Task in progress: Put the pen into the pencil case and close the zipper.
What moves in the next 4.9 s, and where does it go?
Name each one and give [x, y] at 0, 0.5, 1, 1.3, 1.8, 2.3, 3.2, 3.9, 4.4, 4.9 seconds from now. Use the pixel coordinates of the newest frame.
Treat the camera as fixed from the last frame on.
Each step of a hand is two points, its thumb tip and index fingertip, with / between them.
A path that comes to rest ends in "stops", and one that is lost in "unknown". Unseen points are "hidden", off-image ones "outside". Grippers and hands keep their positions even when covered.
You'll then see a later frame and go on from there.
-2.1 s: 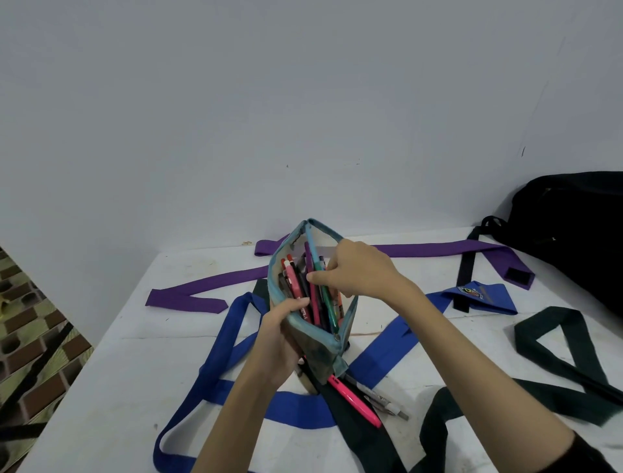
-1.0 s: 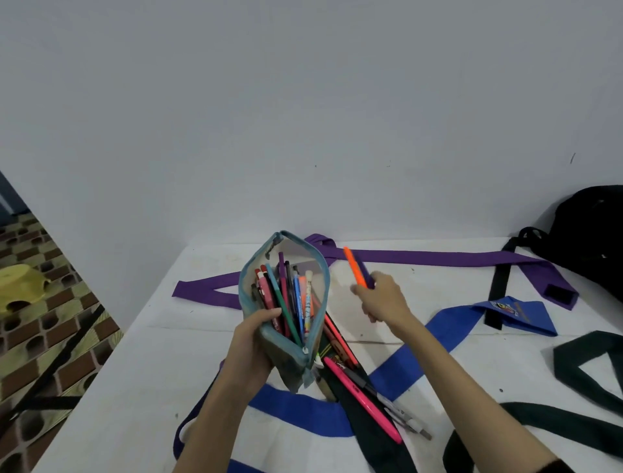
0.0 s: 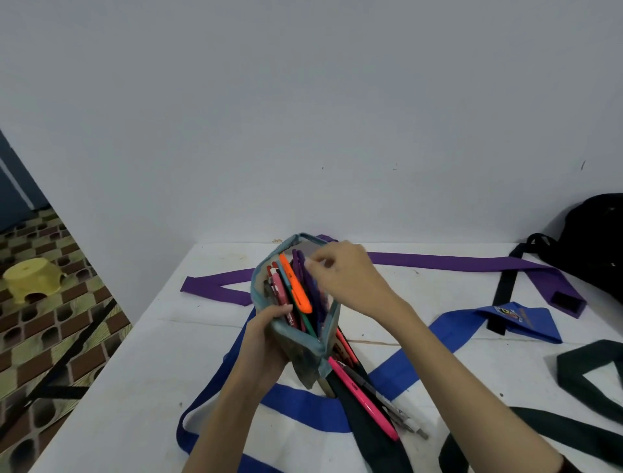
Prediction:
mesh pencil case with blue zipper: [298, 310] [254, 317] [297, 329] [310, 331] [260, 330] [297, 328] [227, 331] [280, 331] [266, 327] [273, 325]
pink highlighter: [362, 398] [361, 406] [372, 259] [322, 323] [288, 302] stops
gray pens: [389, 407] [389, 407] [389, 407] [389, 407] [381, 404] [317, 295] [246, 312] stops
clear pen with black tip: hidden [312, 369] [312, 369] [312, 369] [312, 369] [305, 360] [293, 345] [282, 319] [276, 305] [276, 305]
neon red pencil and pen: [347, 348] [347, 348] [347, 348] [347, 348] [347, 348] [347, 348] [347, 348] [347, 348] [331, 324] [342, 314]
left hand: [297, 314]/[307, 292] [248, 321]/[256, 294] [296, 339]/[307, 313] [307, 334]/[319, 308] [256, 341]/[265, 313] [294, 337]/[306, 313] [228, 339]/[234, 314] [274, 328]/[287, 308] [262, 332]/[271, 309] [266, 327]/[278, 308]
right hand: [306, 257]/[311, 271] [339, 368]/[349, 363] [382, 227]/[393, 234] [315, 280]/[326, 291] [348, 387]/[363, 372] [314, 256]/[316, 262] [290, 342]/[300, 344] [296, 323]/[269, 307] [326, 325]/[339, 321] [330, 313]/[342, 319]

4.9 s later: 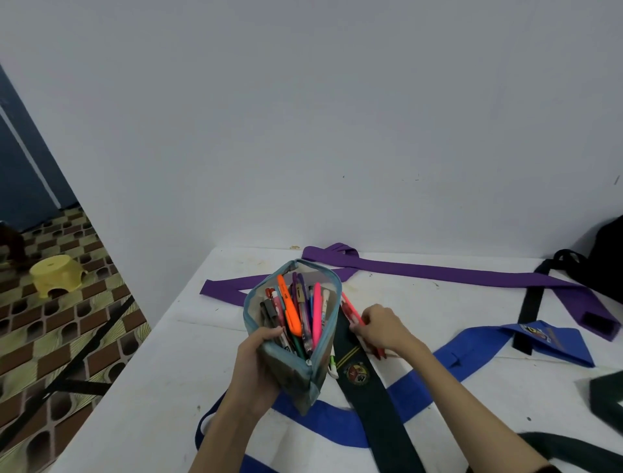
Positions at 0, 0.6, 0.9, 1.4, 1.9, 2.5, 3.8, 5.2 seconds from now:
mesh pencil case with blue zipper: [294, 334] [331, 335] [334, 332] [334, 330] [290, 328] [273, 333] [367, 349] [386, 327]
neon red pencil and pen: [362, 325] [350, 296] [376, 280] [362, 302] [276, 315] [276, 315] [276, 315] hidden
white and green marker: [333, 365] [333, 365] [333, 365] [333, 365] [333, 365] [343, 294] [397, 321] [397, 321]
left hand: [288, 335]/[299, 316] [334, 335]/[345, 314] [333, 334]/[342, 308] [333, 333]/[343, 308] [289, 332]/[298, 312] [271, 332]/[278, 317] [368, 349]/[375, 338] [339, 314]/[330, 319]
right hand: [349, 323]/[361, 330] [333, 297]/[338, 314] [352, 274]/[365, 278] [340, 282]/[354, 303] [348, 272]/[353, 283] [341, 299]/[343, 303] [416, 283]/[409, 295] [463, 301]/[449, 297]

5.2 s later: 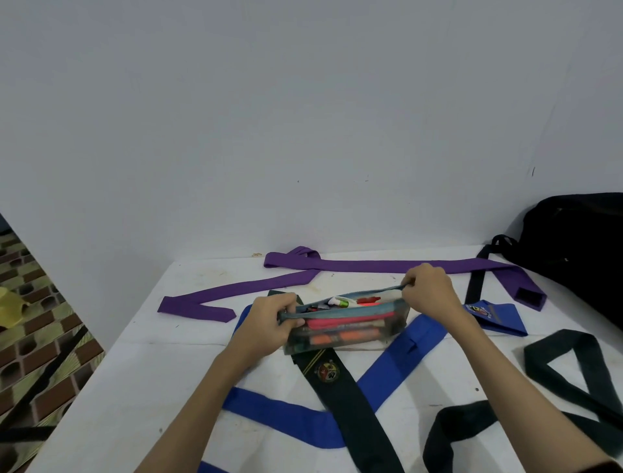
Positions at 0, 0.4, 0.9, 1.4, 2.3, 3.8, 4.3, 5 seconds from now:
mesh pencil case with blue zipper: [346, 322] [341, 321] [335, 320] [331, 319] [327, 318] [297, 333] [295, 331] [295, 321]
left hand: [300, 315]/[291, 320] [306, 323]/[301, 321] [287, 309]/[295, 291] [291, 307]/[295, 299] [274, 304]/[275, 303] [291, 334]/[298, 310] [295, 330]/[299, 309] [297, 325]/[297, 308]
right hand: [414, 289]/[402, 287] [332, 322]/[314, 309] [337, 321]/[317, 308] [319, 313]/[297, 302] [314, 292]/[313, 279] [314, 302]/[321, 309] [303, 305]/[308, 305] [287, 302]/[294, 304]

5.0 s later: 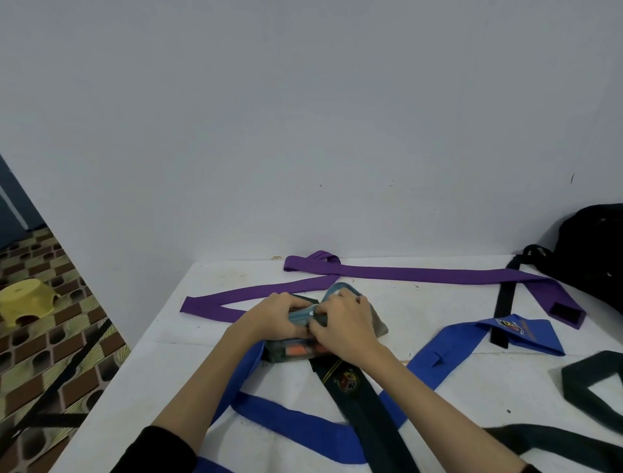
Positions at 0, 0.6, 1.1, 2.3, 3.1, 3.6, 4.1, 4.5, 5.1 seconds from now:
left hand: [318, 333]/[318, 315] [311, 324]/[320, 311] [324, 326]/[324, 299] [355, 332]/[343, 308] [351, 333]/[339, 296] [350, 331]/[339, 297] [352, 332]/[342, 298] [351, 336]/[342, 302] [344, 347]/[339, 301]
right hand: [309, 309]/[315, 311] [325, 304]/[333, 295] [351, 307]/[355, 296] [344, 300]/[354, 302] [368, 303]/[373, 302] [384, 309]/[385, 300] [372, 290]/[367, 289] [368, 291]/[366, 287] [380, 295]/[383, 297]

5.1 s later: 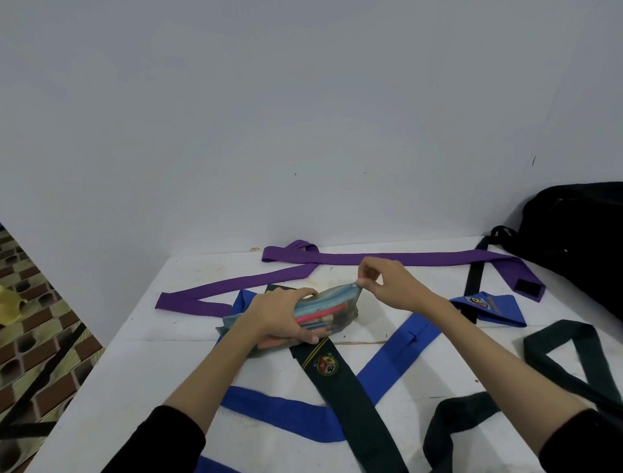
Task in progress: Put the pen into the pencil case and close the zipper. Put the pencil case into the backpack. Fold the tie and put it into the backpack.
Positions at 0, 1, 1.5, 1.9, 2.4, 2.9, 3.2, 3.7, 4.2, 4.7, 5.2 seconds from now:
mesh pencil case with blue zipper: [297, 318] [572, 281] outside [620, 230] outside hidden hidden hidden hidden hidden hidden
black backpack: [574, 244] outside outside outside outside outside outside outside stops
blue tie: [382, 373] [382, 373] [382, 373] [382, 373] [382, 373] [382, 373] [382, 373] [382, 370] [442, 304] [440, 156] outside
left hand: [322, 332]/[317, 289] [591, 235]/[587, 259] outside [614, 179]/[617, 203] outside outside [553, 265]/[565, 262] [433, 312]/[419, 300] [444, 257]/[440, 254] [380, 164]/[408, 162] [406, 145]/[421, 147]
right hand: [356, 280]/[358, 282] outside outside outside outside outside outside [527, 285]/[515, 290] [455, 221]/[453, 233] [494, 158]/[485, 122] [517, 5]/[508, 12]

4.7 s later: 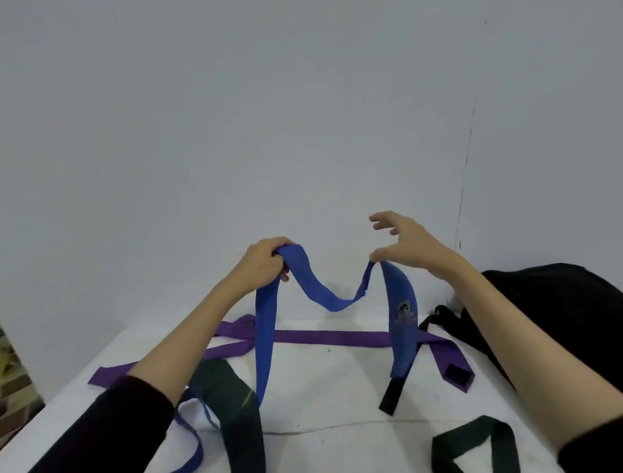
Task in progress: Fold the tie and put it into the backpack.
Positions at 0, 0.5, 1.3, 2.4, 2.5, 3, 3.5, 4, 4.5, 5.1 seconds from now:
blue tie: [292, 258] [336, 156] [306, 128] [331, 195] [327, 204] [310, 220] [309, 200] [301, 228] [300, 225] [311, 243]
left hand: [272, 257]/[298, 255] [294, 241]/[309, 242] [310, 103]/[321, 119] [329, 146]/[359, 165] [325, 153]/[349, 171] [269, 137]/[303, 144] [305, 139]/[335, 149] [290, 154]/[309, 149] [283, 153]/[301, 149] [294, 152]/[327, 172]
right hand: [367, 254]/[365, 222] [339, 151]/[331, 157] [309, 163]/[315, 178] [317, 77]/[307, 62] [314, 75]/[305, 86] [304, 191]/[319, 203] [303, 89]/[306, 109] [307, 143]/[312, 190] [298, 179]/[296, 190] [299, 165]/[294, 176]

